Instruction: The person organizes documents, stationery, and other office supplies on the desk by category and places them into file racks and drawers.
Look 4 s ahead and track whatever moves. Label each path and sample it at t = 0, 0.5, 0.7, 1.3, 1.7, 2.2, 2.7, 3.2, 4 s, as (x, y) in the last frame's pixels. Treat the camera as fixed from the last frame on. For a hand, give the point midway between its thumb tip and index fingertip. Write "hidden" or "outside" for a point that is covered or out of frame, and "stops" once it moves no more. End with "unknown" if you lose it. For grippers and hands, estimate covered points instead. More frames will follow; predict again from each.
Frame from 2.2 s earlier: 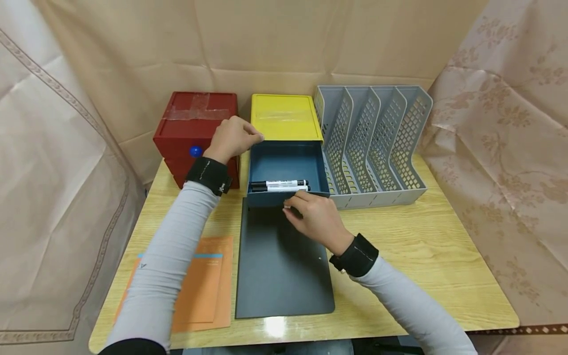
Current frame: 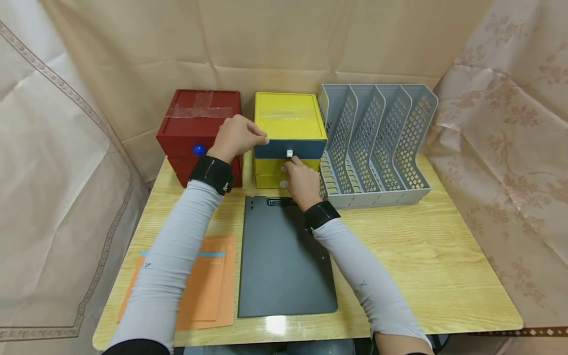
yellow drawer with white handle: (281, 168) (286, 172) (287, 174) (290, 185) (290, 196) (288, 190) stops
right hand: (286, 168) (286, 172) (287, 177) (289, 206) (291, 230) (287, 216) (291, 227) (356, 233) (333, 243)

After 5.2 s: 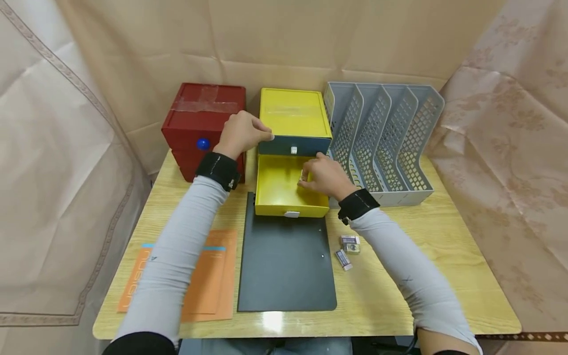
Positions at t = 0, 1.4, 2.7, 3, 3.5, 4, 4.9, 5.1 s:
blue and white eraser: hidden (347, 239) (348, 232) (358, 222) (351, 184) (306, 177) (265, 185) (265, 185)
right hand: (303, 183) (353, 230) (349, 233) (357, 221) (348, 183) (301, 179) (265, 187) (266, 187)

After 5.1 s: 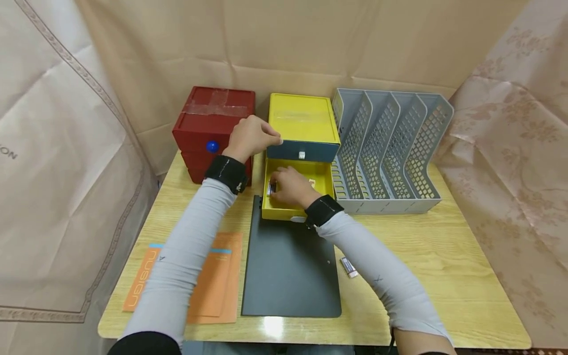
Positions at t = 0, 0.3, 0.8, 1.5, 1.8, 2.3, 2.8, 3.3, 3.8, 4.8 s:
blue and white eraser: (349, 266) (349, 266) (349, 266) (350, 267) (349, 266) (349, 267) (348, 230) (314, 183) (290, 189) (285, 189)
right hand: (273, 191) (279, 185) (328, 218) (345, 271) (346, 271) (348, 273) (348, 235) (315, 189) (289, 193) (287, 193)

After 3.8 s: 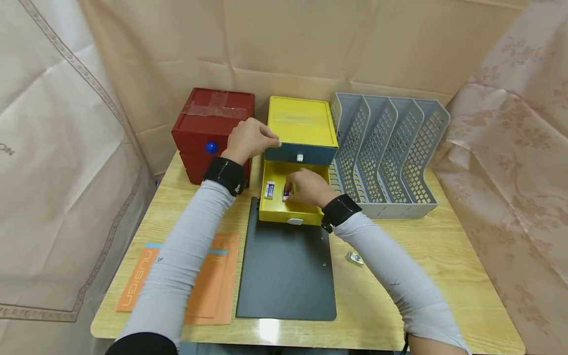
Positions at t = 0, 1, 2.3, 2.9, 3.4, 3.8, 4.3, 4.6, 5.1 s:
green and white patterned eraser: (355, 258) (355, 258) (356, 261) (351, 266) (341, 205) (300, 184) (294, 188) (296, 180) (296, 180)
right hand: (287, 195) (285, 195) (352, 261) (349, 267) (336, 206) (299, 186) (295, 192) (303, 188) (304, 225)

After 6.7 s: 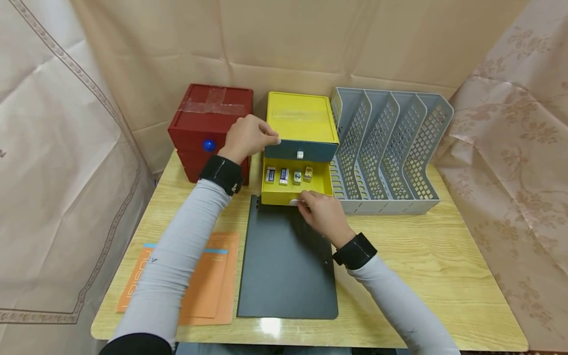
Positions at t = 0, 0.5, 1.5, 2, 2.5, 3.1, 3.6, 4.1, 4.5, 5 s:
yellow drawer with white handle: (297, 184) (296, 182) (290, 172) (291, 168) (296, 176) stops
dark gray clipboard folder: (289, 256) (289, 256) (289, 256) (289, 256) (289, 256) (286, 254) (287, 254) (287, 265) (289, 262) (334, 245)
left hand: (278, 139) (279, 140) (278, 139) (278, 139) (276, 149) (254, 233) (263, 234) (253, 239) (246, 234) (289, 219)
right hand: (299, 203) (299, 198) (298, 173) (299, 170) (314, 215) (327, 244) (322, 249) (319, 252) (327, 260) (369, 264)

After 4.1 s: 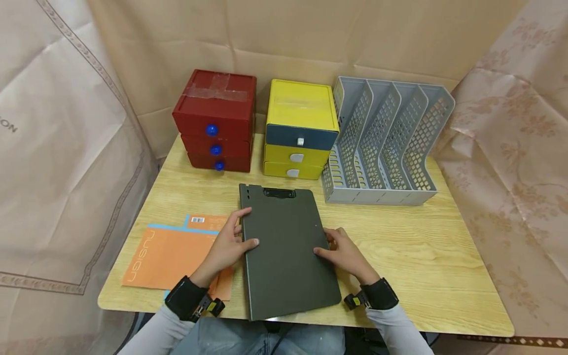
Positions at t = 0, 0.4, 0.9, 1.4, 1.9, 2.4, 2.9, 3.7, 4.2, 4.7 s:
dark gray clipboard folder: (286, 249) (287, 246) (331, 229) (400, 200) (417, 149) (378, 99) (360, 109) (366, 125) (367, 127) (365, 131)
left hand: (254, 224) (247, 218) (288, 204) (350, 220) (372, 223) (359, 168) (347, 164) (350, 171) (350, 176) (296, 228)
right hand: (317, 239) (325, 247) (365, 249) (398, 247) (388, 207) (367, 149) (354, 147) (360, 159) (370, 166) (315, 212)

